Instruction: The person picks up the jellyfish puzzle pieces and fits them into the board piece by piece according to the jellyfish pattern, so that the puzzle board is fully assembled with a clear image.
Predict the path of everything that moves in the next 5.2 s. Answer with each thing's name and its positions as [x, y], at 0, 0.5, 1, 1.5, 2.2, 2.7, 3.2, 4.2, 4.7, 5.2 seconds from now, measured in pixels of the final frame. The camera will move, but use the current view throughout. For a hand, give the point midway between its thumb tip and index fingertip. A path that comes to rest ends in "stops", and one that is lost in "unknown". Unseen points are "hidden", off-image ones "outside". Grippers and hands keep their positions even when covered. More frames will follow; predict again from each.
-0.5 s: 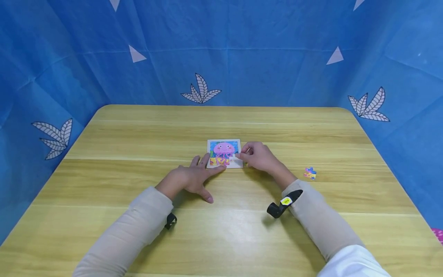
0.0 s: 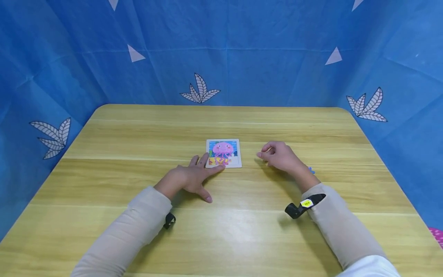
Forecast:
blue and orange jigsaw piece: [311, 172] [311, 172] [311, 172] [309, 172] [306, 165] [299, 162] [287, 156] [255, 158] [239, 158] [235, 160]
right hand: [261, 154] [281, 153] [302, 159] [307, 170] [305, 164] [297, 163] [286, 161] [256, 157] [241, 156] [236, 156]

